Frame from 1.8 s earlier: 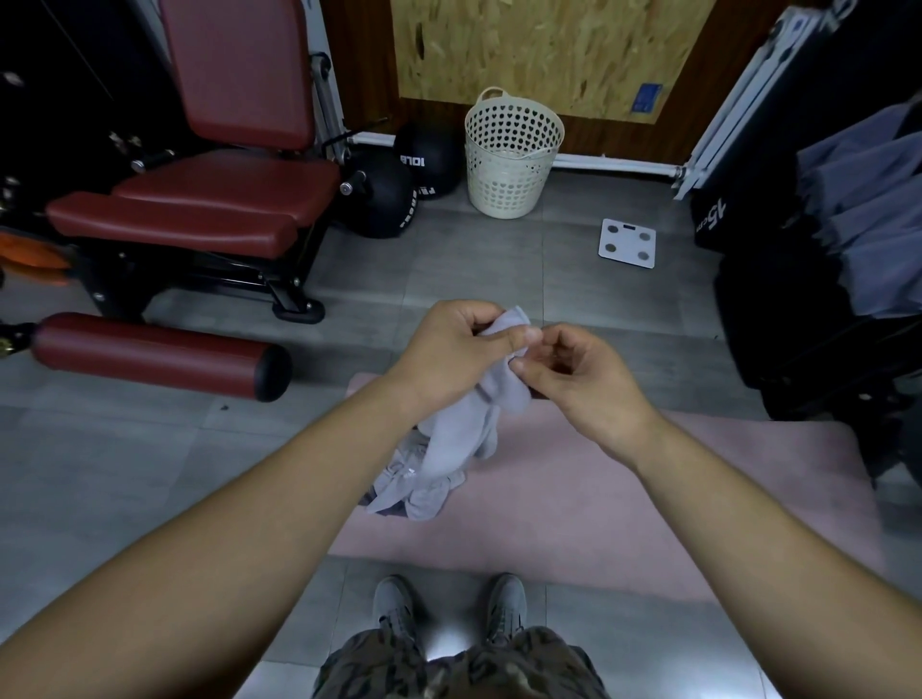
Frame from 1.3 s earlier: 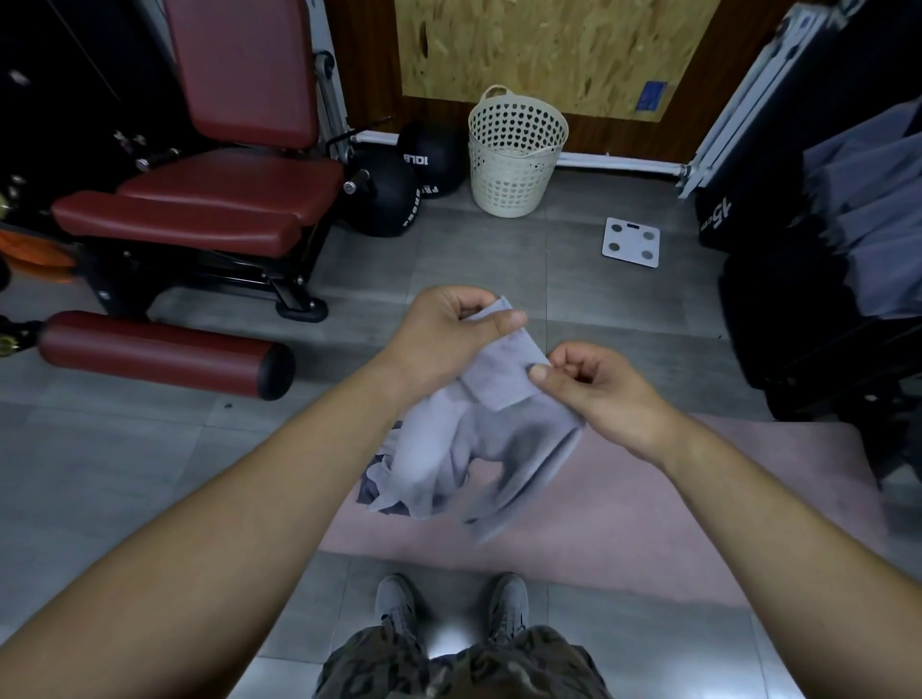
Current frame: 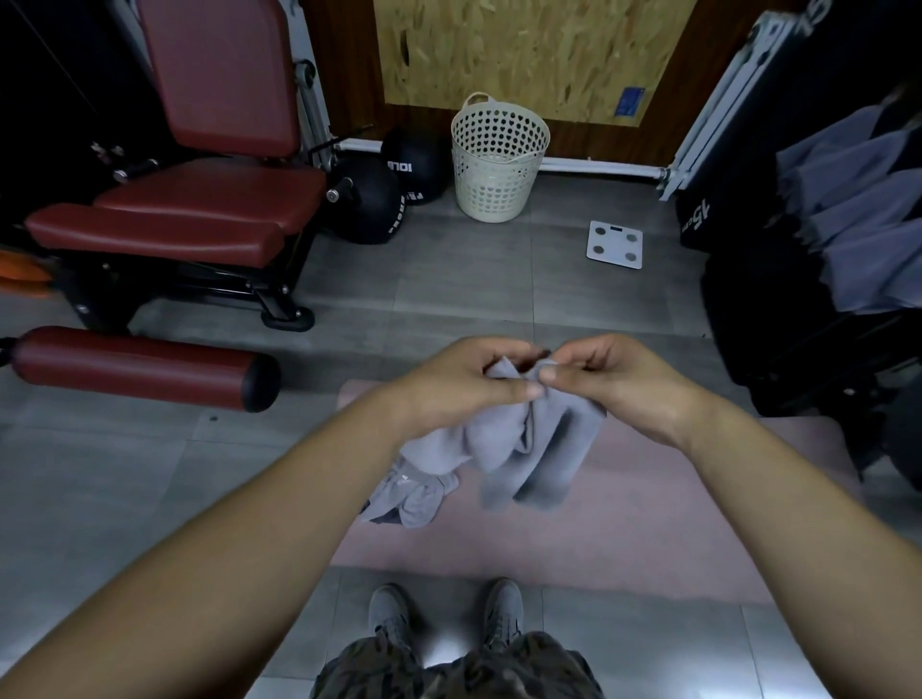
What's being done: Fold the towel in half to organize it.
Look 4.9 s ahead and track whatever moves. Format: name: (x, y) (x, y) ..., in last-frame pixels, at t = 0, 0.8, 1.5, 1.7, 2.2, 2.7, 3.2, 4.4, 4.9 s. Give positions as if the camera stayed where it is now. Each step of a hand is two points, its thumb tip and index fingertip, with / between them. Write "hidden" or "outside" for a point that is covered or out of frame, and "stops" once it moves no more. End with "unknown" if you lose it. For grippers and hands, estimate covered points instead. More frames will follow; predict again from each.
light gray towel: (516, 432) (544, 425) (503, 415) (519, 412) (528, 420) (544, 441) (534, 402) (529, 453) (528, 453)
left hand: (541, 391)/(549, 368) (522, 391)/(527, 342) (440, 303)/(426, 310) (479, 352)/(461, 301) (457, 308)/(457, 322) (552, 385)/(541, 386) (507, 348)/(495, 351) (529, 379)/(527, 358) (532, 389)/(539, 374)
right hand: (540, 373)/(538, 384) (548, 364)/(574, 406) (565, 373)/(598, 401) (556, 354)/(571, 377) (576, 383)/(627, 399) (582, 390)/(599, 400) (612, 353)/(612, 351) (545, 388)/(539, 382) (544, 383)/(535, 375)

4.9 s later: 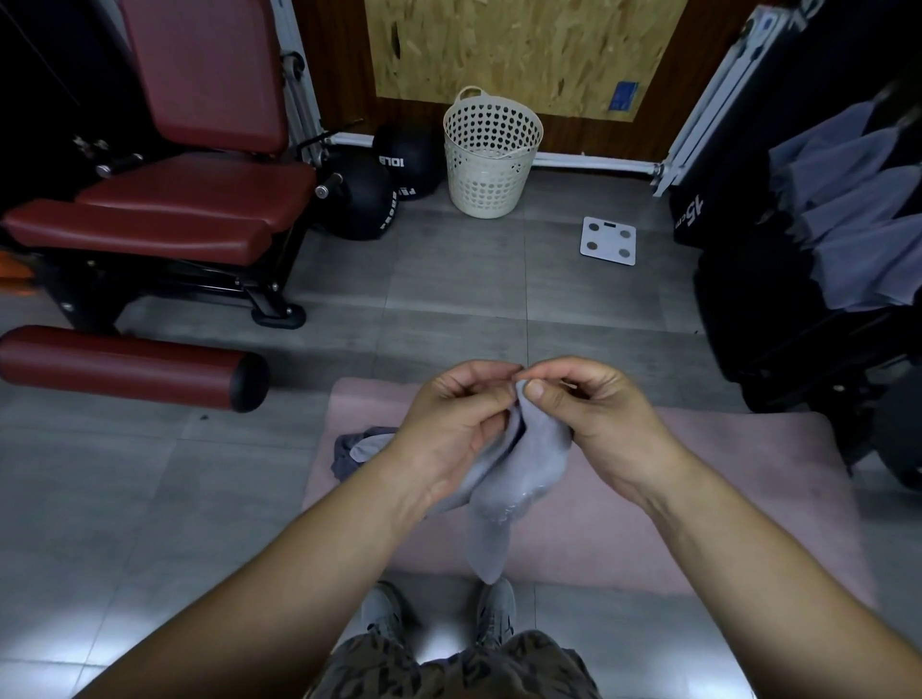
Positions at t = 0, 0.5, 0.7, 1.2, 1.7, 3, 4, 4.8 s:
light gray towel: (511, 461) (510, 442) (507, 444) (478, 423) (486, 390) (484, 388) (506, 397) (484, 454)
left hand: (517, 395)/(524, 379) (525, 382)/(527, 362) (522, 377)/(527, 364) (395, 277)/(403, 265) (333, 306)/(340, 301) (306, 323)/(307, 319) (345, 347)/(343, 342) (513, 416)/(498, 381)
right hand: (528, 390)/(519, 382) (524, 365)/(529, 352) (521, 357)/(531, 360) (569, 437)/(594, 455) (637, 423)/(651, 419) (674, 354)/(682, 363) (664, 341)/(675, 360) (524, 380)/(501, 385)

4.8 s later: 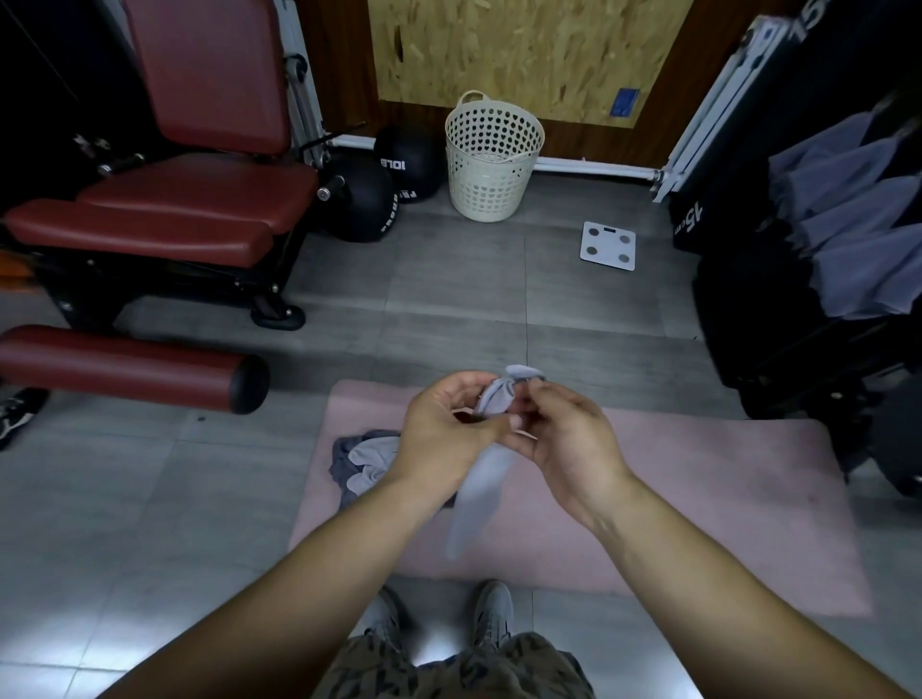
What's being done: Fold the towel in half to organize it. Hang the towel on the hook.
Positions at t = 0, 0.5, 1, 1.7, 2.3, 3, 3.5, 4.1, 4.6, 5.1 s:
light gray towel: (487, 461) (487, 435) (473, 421) (477, 417) (498, 385) (537, 440) (516, 434) (510, 448) (499, 445) (494, 489)
left hand: (517, 423)/(501, 387) (490, 384)/(488, 376) (459, 338)/(457, 328) (406, 343)/(407, 334) (410, 322)/(408, 321) (455, 418)/(448, 400) (454, 411)/(451, 379) (446, 455)/(451, 385) (437, 417)/(447, 403) (437, 403)/(448, 423)
right hand: (528, 387)/(505, 392) (541, 410)/(540, 382) (523, 451)/(544, 446) (589, 415)/(572, 404) (627, 367)/(618, 362) (550, 401)/(566, 384) (583, 411)/(573, 381) (583, 385)/(559, 399) (580, 402)/(558, 398) (567, 453)/(547, 448)

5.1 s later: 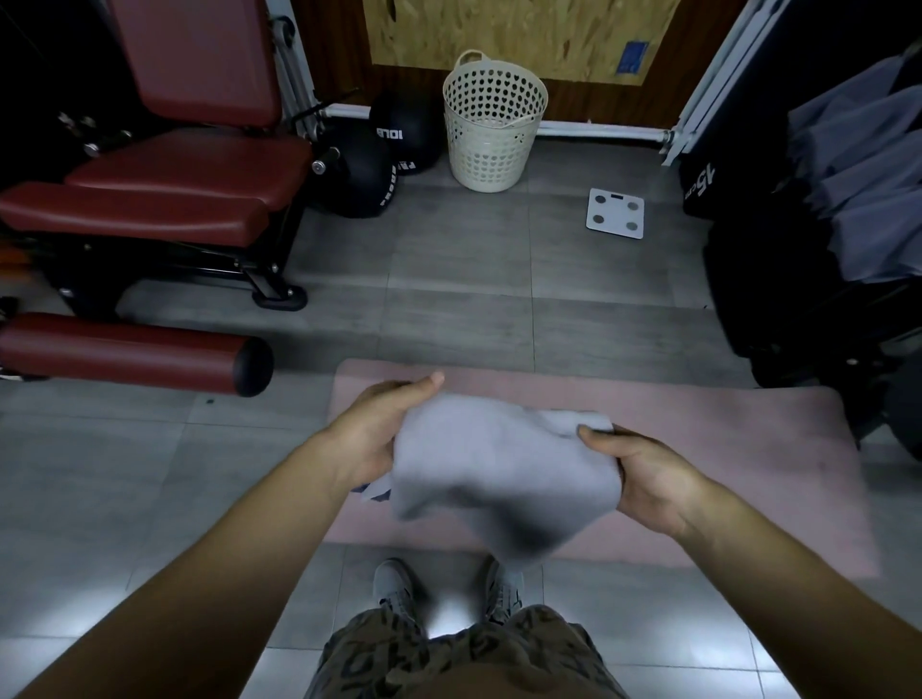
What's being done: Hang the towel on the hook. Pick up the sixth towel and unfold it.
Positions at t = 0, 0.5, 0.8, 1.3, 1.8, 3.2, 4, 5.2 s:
light gray towel: (504, 468) (500, 491) (494, 451) (501, 431) (511, 440) (781, 300) outside outside
left hand: (443, 382)/(455, 402) (434, 444)/(441, 446) (417, 407)/(420, 408) (447, 398)/(449, 370) (424, 414)/(438, 418) (791, 254)/(809, 253) outside outside
right hand: (579, 430)/(558, 425) (572, 442)/(551, 443) (585, 423)/(585, 413) (569, 427)/(577, 388) (588, 426)/(592, 430) (872, 241)/(854, 228) outside outside

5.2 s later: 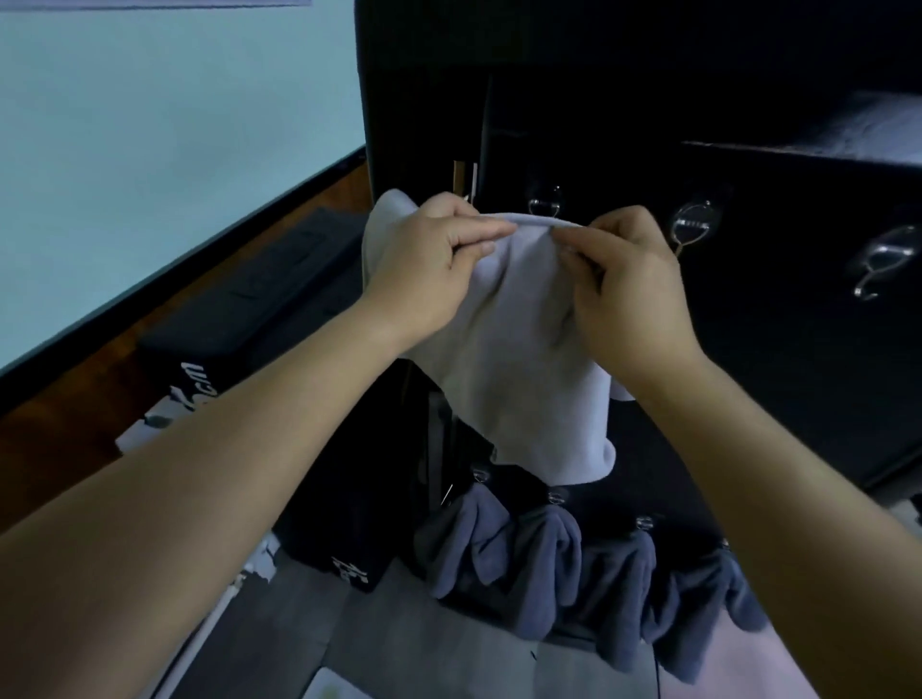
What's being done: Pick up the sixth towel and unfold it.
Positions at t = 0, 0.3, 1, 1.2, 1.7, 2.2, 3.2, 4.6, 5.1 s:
light gray towel: (519, 346) (520, 353) (528, 380) (510, 389) (511, 391) (511, 410) hidden hidden hidden
left hand: (485, 238)/(504, 224) (493, 247)/(515, 223) (518, 277)/(523, 245) (506, 268)/(521, 242) (511, 275)/(522, 247) (551, 298)/(559, 260) outside unknown
right hand: (574, 247)/(559, 232) (578, 262)/(568, 254) (552, 284)/(551, 236) (553, 289)/(550, 242) (543, 296)/(537, 256) (598, 370)/(602, 333) outside unknown

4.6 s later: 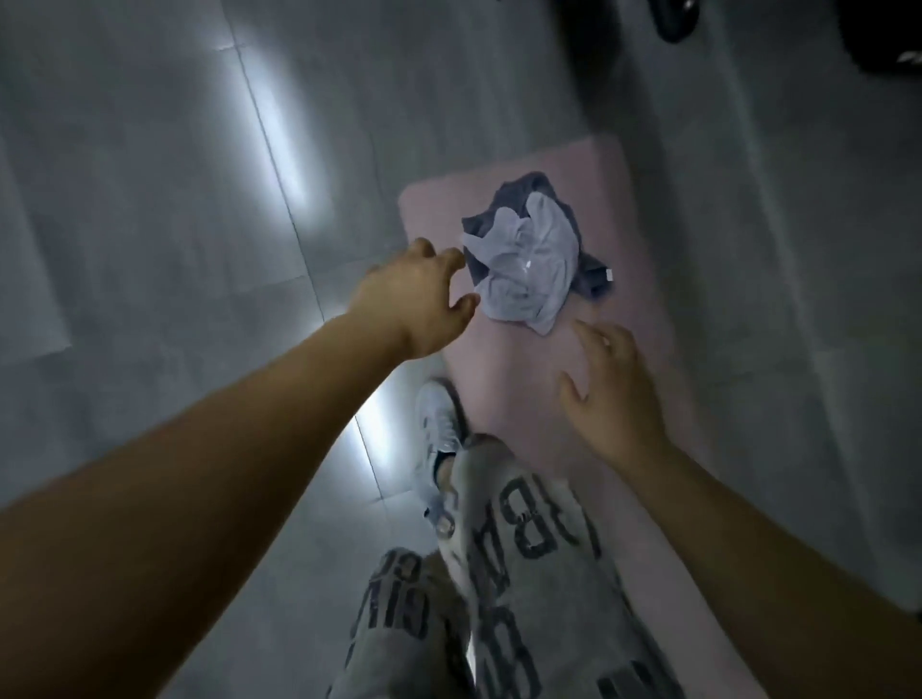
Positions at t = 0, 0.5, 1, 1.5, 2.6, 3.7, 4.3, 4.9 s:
light gray towel: (526, 264) (526, 264) (527, 269) (527, 273) (885, 109) outside hidden outside
left hand: (475, 294)/(459, 259) (482, 253)/(487, 231) (537, 252)/(562, 231) (558, 241)/(557, 237) unknown
right hand: (562, 380)/(577, 327) (489, 319)/(519, 298) (537, 274)/(566, 267) (552, 269)/(552, 273) unknown

